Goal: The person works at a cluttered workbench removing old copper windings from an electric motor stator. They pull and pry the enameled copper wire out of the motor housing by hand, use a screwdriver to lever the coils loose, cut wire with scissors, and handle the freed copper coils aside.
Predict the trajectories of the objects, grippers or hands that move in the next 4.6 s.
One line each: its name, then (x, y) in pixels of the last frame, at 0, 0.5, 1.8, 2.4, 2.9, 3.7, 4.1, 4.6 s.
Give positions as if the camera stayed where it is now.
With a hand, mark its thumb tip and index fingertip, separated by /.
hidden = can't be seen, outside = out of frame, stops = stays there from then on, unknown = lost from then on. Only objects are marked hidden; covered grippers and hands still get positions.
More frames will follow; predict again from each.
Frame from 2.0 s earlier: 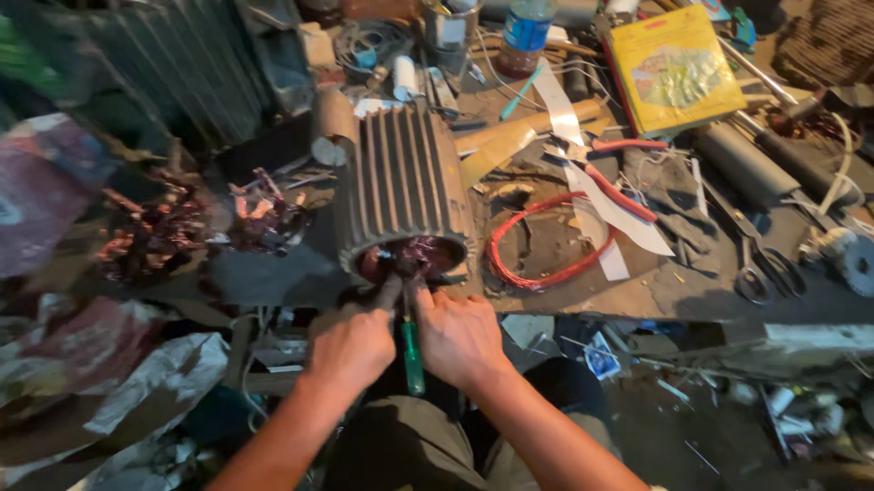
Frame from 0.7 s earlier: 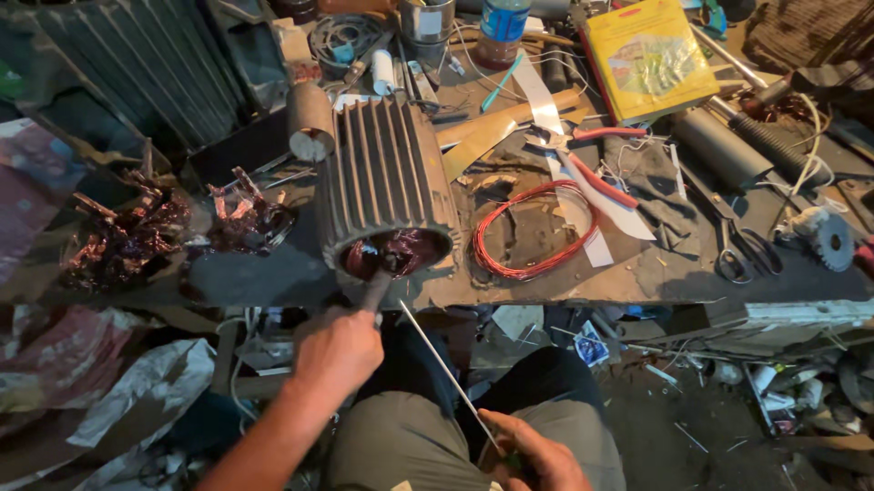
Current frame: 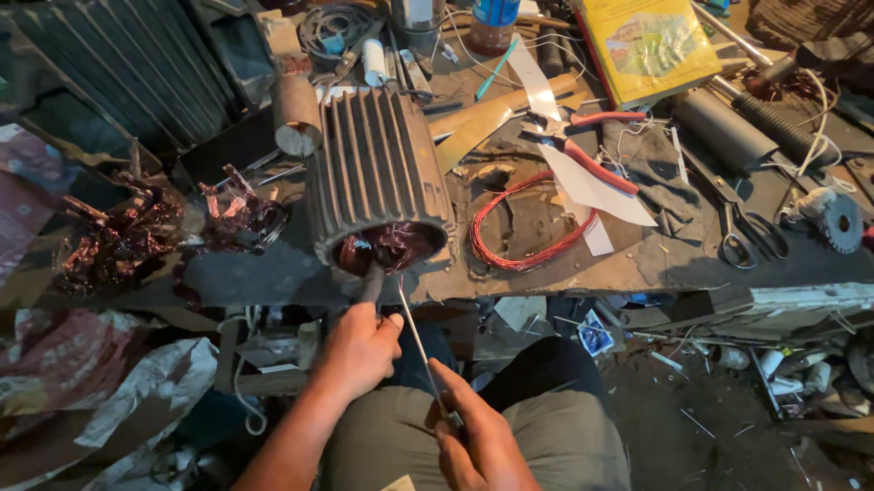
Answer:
green-handled screwdriver: (437, 389) (438, 355) (454, 383) (461, 379) (455, 360) (446, 341) (437, 343) (435, 340)
left hand: (400, 317)/(390, 334) (405, 311)/(395, 329) (405, 312)/(394, 334) (394, 308)/(371, 322) (371, 315)/(361, 317) (377, 314)/(367, 320) (385, 312)/(370, 319) (388, 312)/(371, 321)
right hand: (448, 434)/(433, 366) (453, 414)/(440, 347) (441, 378)/(423, 318) (460, 382)/(428, 318) (463, 399)/(435, 321) (451, 376)/(433, 305) (438, 377)/(429, 313) (430, 367)/(428, 310)

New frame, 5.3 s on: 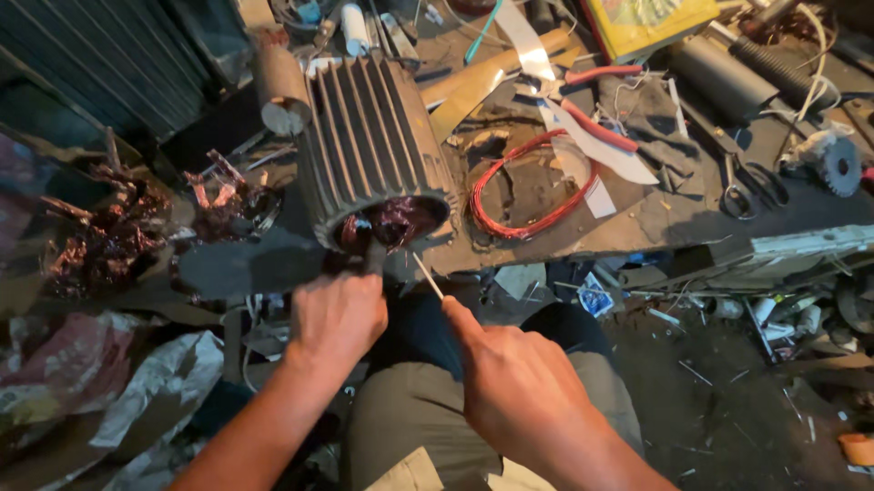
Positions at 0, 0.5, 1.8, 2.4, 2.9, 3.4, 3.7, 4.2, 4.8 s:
green-handled screwdriver: (457, 321) (451, 315) (413, 341) (412, 319) (406, 317) (410, 323) stops
left hand: (374, 293)/(370, 301) (375, 290)/(369, 300) (377, 304)/(372, 296) (389, 291)/(382, 258) (383, 305)/(373, 301) (384, 304)/(387, 238) (362, 312)/(378, 276) (386, 302)/(389, 274) (387, 301)/(393, 285)
right hand: (484, 379)/(452, 304) (470, 349)/(440, 286) (407, 332)/(397, 269) (414, 356)/(402, 288) (408, 320)/(407, 279) (402, 245)/(438, 177) (412, 243)/(430, 196) (419, 231)/(449, 183) (438, 239)/(454, 190)

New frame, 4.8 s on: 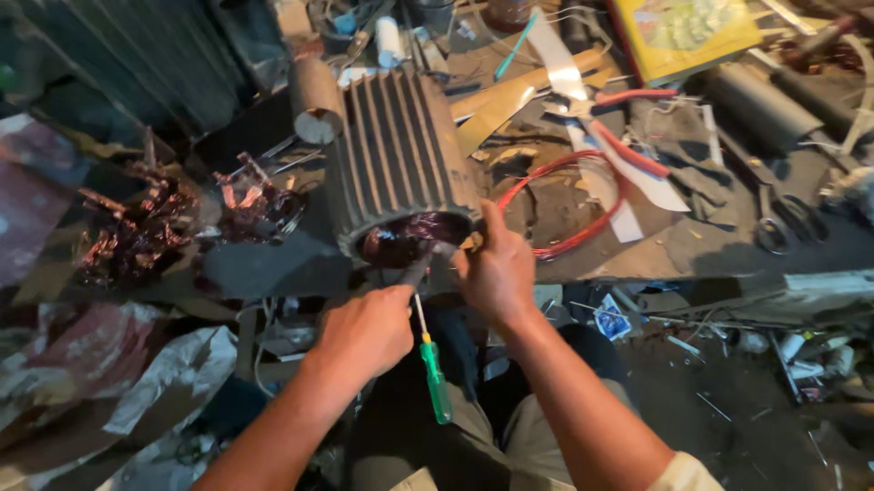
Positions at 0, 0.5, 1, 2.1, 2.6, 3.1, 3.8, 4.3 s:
green-handled screwdriver: (426, 341) (426, 341) (426, 341) (426, 341) (426, 341) (427, 340) (486, 399) (474, 352)
left hand: (403, 312)/(410, 296) (398, 300)/(402, 271) (404, 289)/(399, 296) (421, 275)/(414, 279) (428, 283)/(388, 296) (427, 291)/(385, 302) (400, 280)/(385, 294) (404, 282)/(394, 296)
right hand: (458, 253)/(478, 206) (448, 257)/(482, 206) (429, 303)/(427, 260) (416, 303)/(399, 256) (424, 295)/(415, 260) (430, 308)/(430, 282) (511, 463)/(485, 391) (481, 361)/(452, 299)

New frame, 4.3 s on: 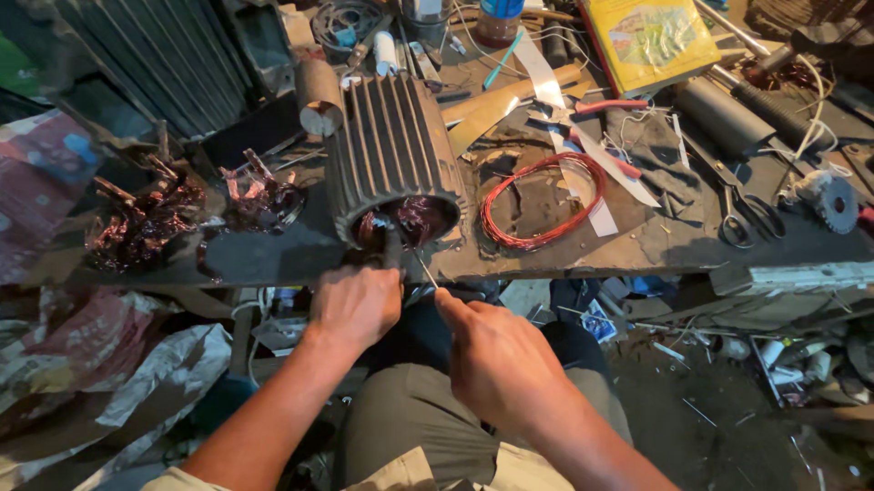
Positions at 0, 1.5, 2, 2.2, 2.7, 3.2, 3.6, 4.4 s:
green-handled screwdriver: (457, 321) (460, 323) (433, 310) (435, 311) (468, 321) (458, 319) (449, 313) (450, 320)
left hand: (396, 277)/(386, 291) (407, 282)/(395, 283) (408, 284)/(395, 292) (408, 287)/(395, 277) (398, 270)/(394, 277) (396, 287)/(401, 245) (402, 291)/(391, 272) (405, 280)/(388, 280)
right hand: (466, 342)/(440, 286) (453, 325)/(441, 284) (454, 340)/(432, 284) (460, 352)/(437, 290) (460, 329)/(446, 301) (469, 335)/(445, 290) (467, 338)/(448, 291) (460, 332)/(445, 301)

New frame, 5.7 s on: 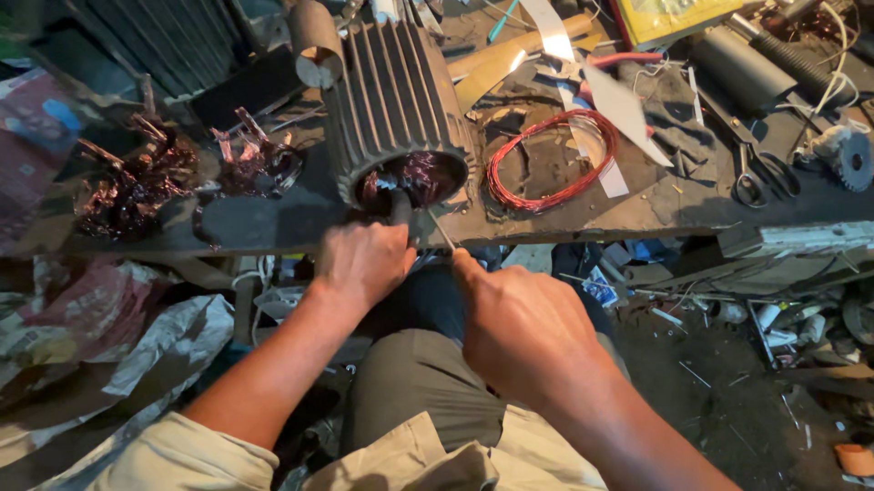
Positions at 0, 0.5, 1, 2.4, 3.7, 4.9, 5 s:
green-handled screwdriver: (471, 277) (493, 289) (495, 287) (463, 292) (423, 287) (424, 305) (424, 305)
left hand: (407, 253)/(390, 251) (396, 252)/(387, 251) (394, 258)/(386, 266) (399, 258)/(386, 266) (399, 244)/(388, 246) (397, 260)/(407, 203) (394, 260)/(409, 200)
right hand: (487, 314)/(457, 253) (513, 347)/(485, 270) (520, 329)/(498, 282) (473, 330)/(453, 271) (419, 307)/(404, 262) (424, 197)/(463, 177) (425, 192)/(465, 171)

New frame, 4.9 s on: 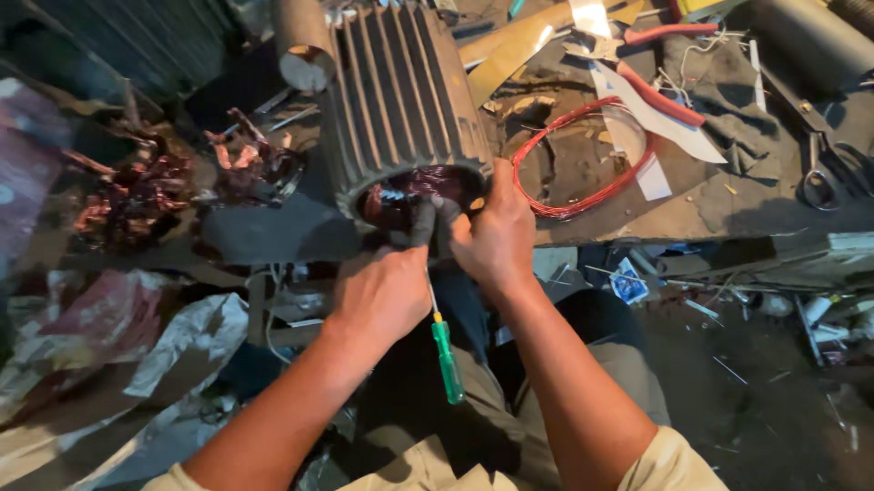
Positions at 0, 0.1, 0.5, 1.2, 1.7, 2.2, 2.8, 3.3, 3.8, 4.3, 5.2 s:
green-handled screwdriver: (438, 321) (438, 321) (437, 304) (596, 125) (557, 108) stops
left hand: (409, 268)/(419, 205) (406, 268)/(421, 201) (405, 266)/(398, 254) (408, 263)/(408, 259) (424, 287)/(417, 289) (416, 279)/(417, 266) (432, 283)/(424, 269) (424, 264)/(403, 243) (407, 269)/(400, 259) (424, 288)/(411, 241) (440, 100)/(443, 103)
right hand: (437, 200)/(480, 177) (439, 195)/(483, 170) (424, 292)/(432, 275) (597, 193)/(610, 151) (437, 220)/(469, 90) (436, 204)/(515, 103) (455, 201)/(498, 130) (467, 240)/(462, 225) (431, 238)/(429, 227) (472, 260)/(462, 224) (675, 166)/(725, 129)

